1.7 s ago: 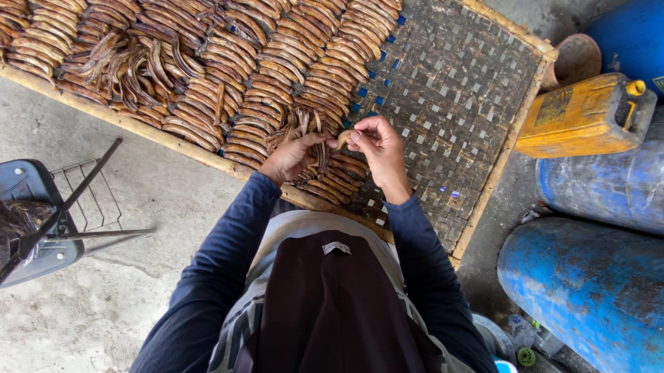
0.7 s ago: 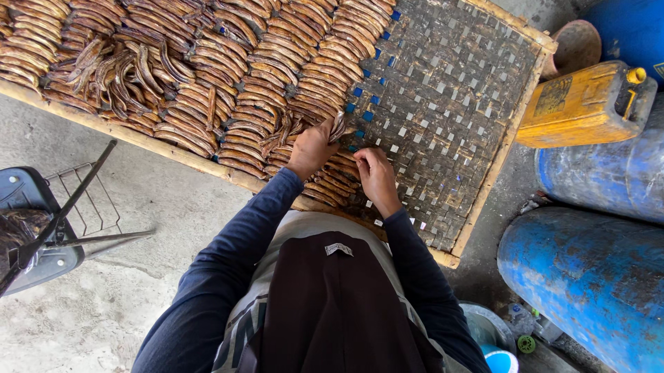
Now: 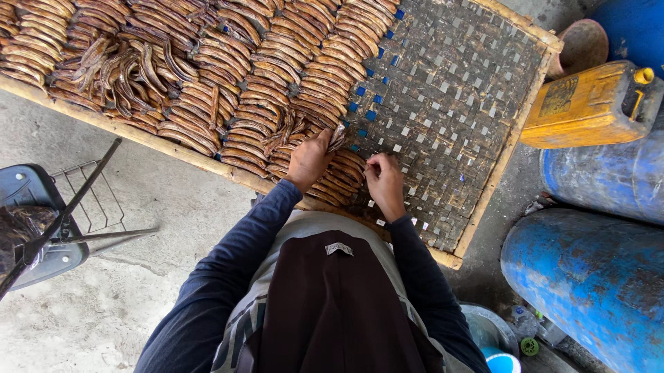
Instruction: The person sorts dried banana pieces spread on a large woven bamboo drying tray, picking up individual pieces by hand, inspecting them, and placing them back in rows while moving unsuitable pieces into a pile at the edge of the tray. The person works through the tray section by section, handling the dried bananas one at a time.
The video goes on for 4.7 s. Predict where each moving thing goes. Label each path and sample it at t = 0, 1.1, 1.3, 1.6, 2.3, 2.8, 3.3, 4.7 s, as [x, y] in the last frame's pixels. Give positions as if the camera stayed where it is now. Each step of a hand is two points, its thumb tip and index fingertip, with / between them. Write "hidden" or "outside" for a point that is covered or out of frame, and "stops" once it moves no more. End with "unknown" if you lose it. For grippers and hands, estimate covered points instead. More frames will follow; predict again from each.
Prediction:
bunch of dried banana strips: [334, 138] [334, 117] [351, 125] [347, 124] [345, 126] [343, 129] [330, 120] [345, 126]
thin dark dried banana strip: hidden hidden hidden hidden hidden hidden [353, 130] [365, 143]
left hand: [332, 153]/[328, 135] [342, 140]/[340, 124] [345, 142]/[346, 122] [347, 142]/[344, 117] [337, 135]/[345, 125] [340, 119]/[352, 133] [341, 128]/[343, 125] [341, 138]/[344, 122]
right hand: [368, 166]/[372, 164] [370, 144]/[375, 144] [372, 155]/[378, 153] [372, 159]/[379, 151] [375, 151]/[377, 149] [363, 140]/[365, 125] [377, 131]/[379, 127] [390, 151]/[387, 146]

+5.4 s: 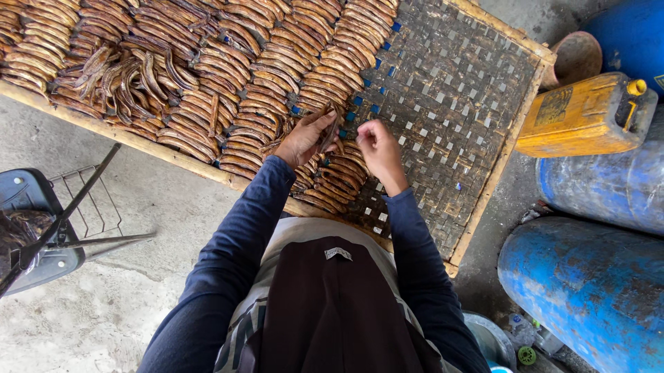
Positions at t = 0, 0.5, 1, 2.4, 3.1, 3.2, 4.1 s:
bunch of dried banana strips: [328, 127] [294, 109] [294, 103] [327, 130] [332, 113] stops
left hand: [332, 113]/[331, 111] [307, 129]/[295, 109] [303, 117]/[286, 101] [319, 111]/[335, 119] [348, 124]/[347, 121] [347, 131]/[346, 127] [341, 126]/[337, 119]
right hand: [355, 139]/[359, 135] [339, 142]/[344, 138] [335, 137]/[341, 131] [336, 129]/[341, 111] [372, 135]/[373, 131] [375, 141]/[377, 137] [368, 139]/[369, 134]

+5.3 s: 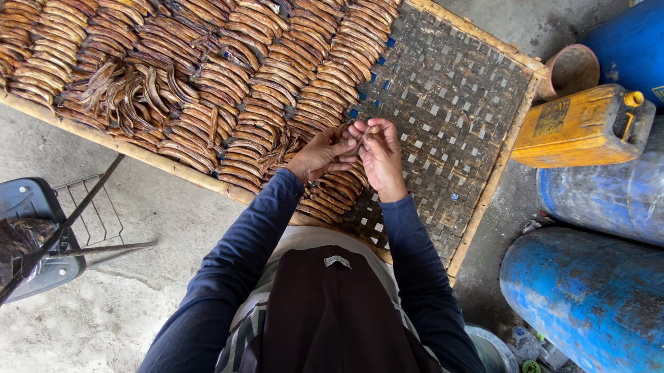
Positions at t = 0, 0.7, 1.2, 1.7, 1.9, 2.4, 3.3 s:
brown dried banana strip: [362, 137] [359, 149] [360, 150] [360, 150] hidden hidden hidden
thin brown dried banana strip: hidden hidden hidden [356, 131] [360, 142] [363, 147] [369, 142]
left hand: [352, 141]/[352, 139] [346, 143]/[345, 138] [343, 146]/[343, 135] [346, 130]/[347, 123] [350, 137]/[343, 127] [345, 137]/[350, 121] [292, 152]/[286, 135]
right hand: [367, 134]/[371, 123] [374, 154]/[375, 152] [385, 157]/[385, 153] [369, 134]/[370, 128] [373, 143]/[374, 140] [380, 154]/[381, 153] [302, 146]/[298, 134]

